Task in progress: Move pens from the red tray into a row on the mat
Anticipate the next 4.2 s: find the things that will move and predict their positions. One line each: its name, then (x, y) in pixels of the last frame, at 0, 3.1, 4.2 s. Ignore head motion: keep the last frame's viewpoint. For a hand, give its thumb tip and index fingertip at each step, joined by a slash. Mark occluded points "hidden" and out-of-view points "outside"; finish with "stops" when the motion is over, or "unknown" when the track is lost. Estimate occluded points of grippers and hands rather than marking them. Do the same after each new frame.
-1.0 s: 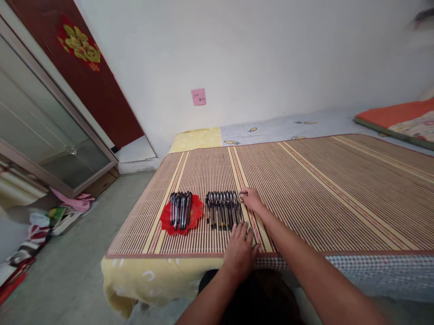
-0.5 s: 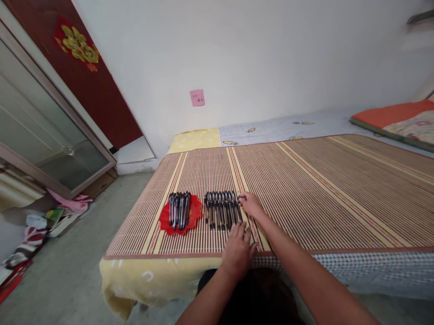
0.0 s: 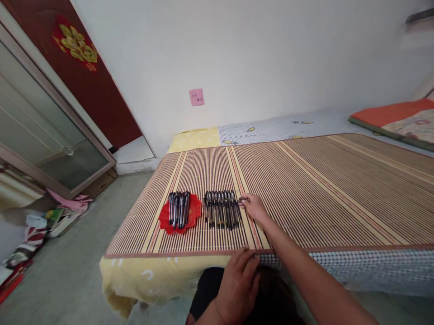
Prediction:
left hand: (255, 274)/(262, 256) (147, 287)/(146, 281) (195, 196)/(192, 199)
right hand: (241, 201)/(238, 199) (214, 256)/(209, 281) (213, 284)/(209, 297)

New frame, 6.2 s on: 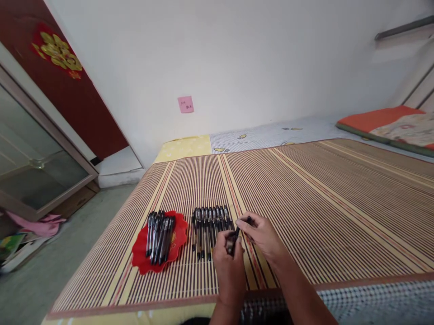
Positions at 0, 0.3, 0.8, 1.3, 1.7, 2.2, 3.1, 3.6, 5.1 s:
black pen: (235, 239) (237, 239) (240, 250) (240, 250) (243, 253) (283, 218) (246, 241) (238, 239) (239, 231)
clear and black pen cap: hidden hidden hidden hidden hidden (260, 246) (216, 227) (219, 232) hidden
left hand: (240, 238)/(236, 234) (241, 235)/(241, 238) (239, 232)/(242, 244) (239, 233)/(246, 243) (242, 235)/(248, 247) (259, 247)/(259, 257) (215, 230)/(219, 227) (222, 231)/(227, 229) (247, 255)/(249, 240)
right hand: (236, 220)/(240, 225) (238, 220)/(240, 225) (240, 220)/(239, 225) (241, 220)/(241, 224) (245, 220)/(244, 222) (291, 200)/(293, 206) (242, 218)/(246, 226) (238, 217)/(239, 223) (245, 222)/(241, 224)

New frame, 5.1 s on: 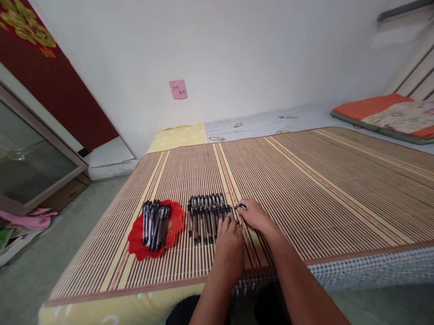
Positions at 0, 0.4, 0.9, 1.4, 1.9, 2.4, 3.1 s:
clear and black pen cap: hidden hidden (243, 203) (227, 210) (236, 190) (226, 196) (226, 199)
left hand: (241, 239)/(243, 225) (245, 239)/(243, 222) (238, 224)/(240, 217) (232, 218)/(231, 220) (246, 231)/(247, 229) (245, 232)/(249, 231) (248, 234)/(253, 236)
right hand: (239, 208)/(235, 211) (237, 208)/(232, 209) (242, 197)/(239, 195) (229, 205)/(225, 202) (236, 187)/(237, 187) (229, 193)/(228, 194) (228, 194)/(227, 196)

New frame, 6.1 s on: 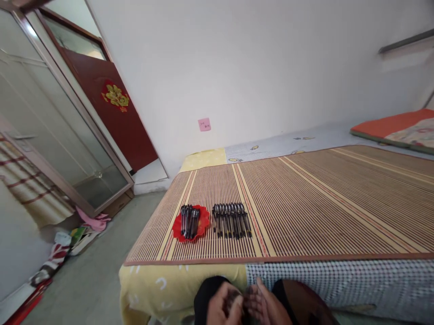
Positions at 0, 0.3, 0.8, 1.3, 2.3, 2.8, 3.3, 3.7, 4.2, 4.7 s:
black pen: hidden hidden hidden (228, 206) (245, 221) (244, 221) (248, 229) (248, 230) (249, 231) (269, 212)
clear and black pen cap: hidden hidden hidden (228, 194) (248, 214) hidden hidden hidden hidden hidden
right hand: (252, 275)/(246, 291) (246, 276)/(242, 295) (247, 277)/(241, 295) (256, 206)/(251, 209) (260, 205)/(259, 208) (249, 209)/(252, 214) (251, 210)/(251, 215) (251, 210)/(252, 215) (254, 208)/(254, 212) (279, 200)/(283, 207)

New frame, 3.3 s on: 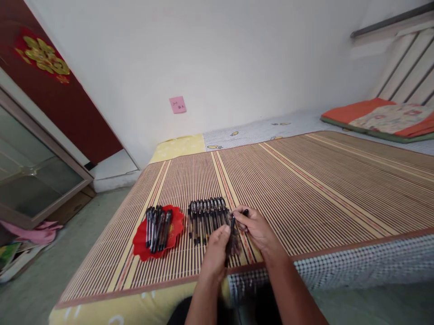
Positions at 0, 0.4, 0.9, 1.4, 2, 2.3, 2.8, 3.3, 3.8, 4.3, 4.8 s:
black pen: (230, 238) (230, 240) (231, 241) (255, 212) (248, 219) (245, 236) (242, 222) (238, 225) stops
clear and black pen cap: hidden hidden hidden hidden hidden (229, 224) (201, 223) (207, 225) (211, 226) stops
left hand: (233, 225)/(233, 233) (234, 225)/(233, 235) (234, 230)/(236, 242) (227, 226)/(224, 237) unknown
right hand: (233, 212)/(233, 217) (233, 211)/(234, 217) (237, 209)/(236, 213) (264, 196)/(269, 202) (246, 201)/(246, 205) (230, 216)/(232, 221) (237, 200)/(242, 205) (231, 204)/(234, 209) (233, 206)/(235, 210) stops

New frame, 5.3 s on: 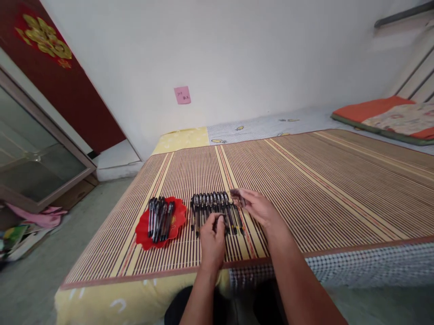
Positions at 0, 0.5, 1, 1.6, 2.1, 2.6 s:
clear and black pen cap: (215, 217) (216, 214) (221, 208) (233, 192) (230, 197) (230, 197)
left hand: (223, 217)/(227, 219) (222, 215)/(221, 216) (220, 216)/(217, 217) (213, 214)/(214, 214) stops
right hand: (237, 192)/(233, 192) (219, 199)/(216, 203) (223, 201)/(224, 200) (236, 189)/(234, 189) (233, 193)/(231, 194) (237, 186)/(235, 186)

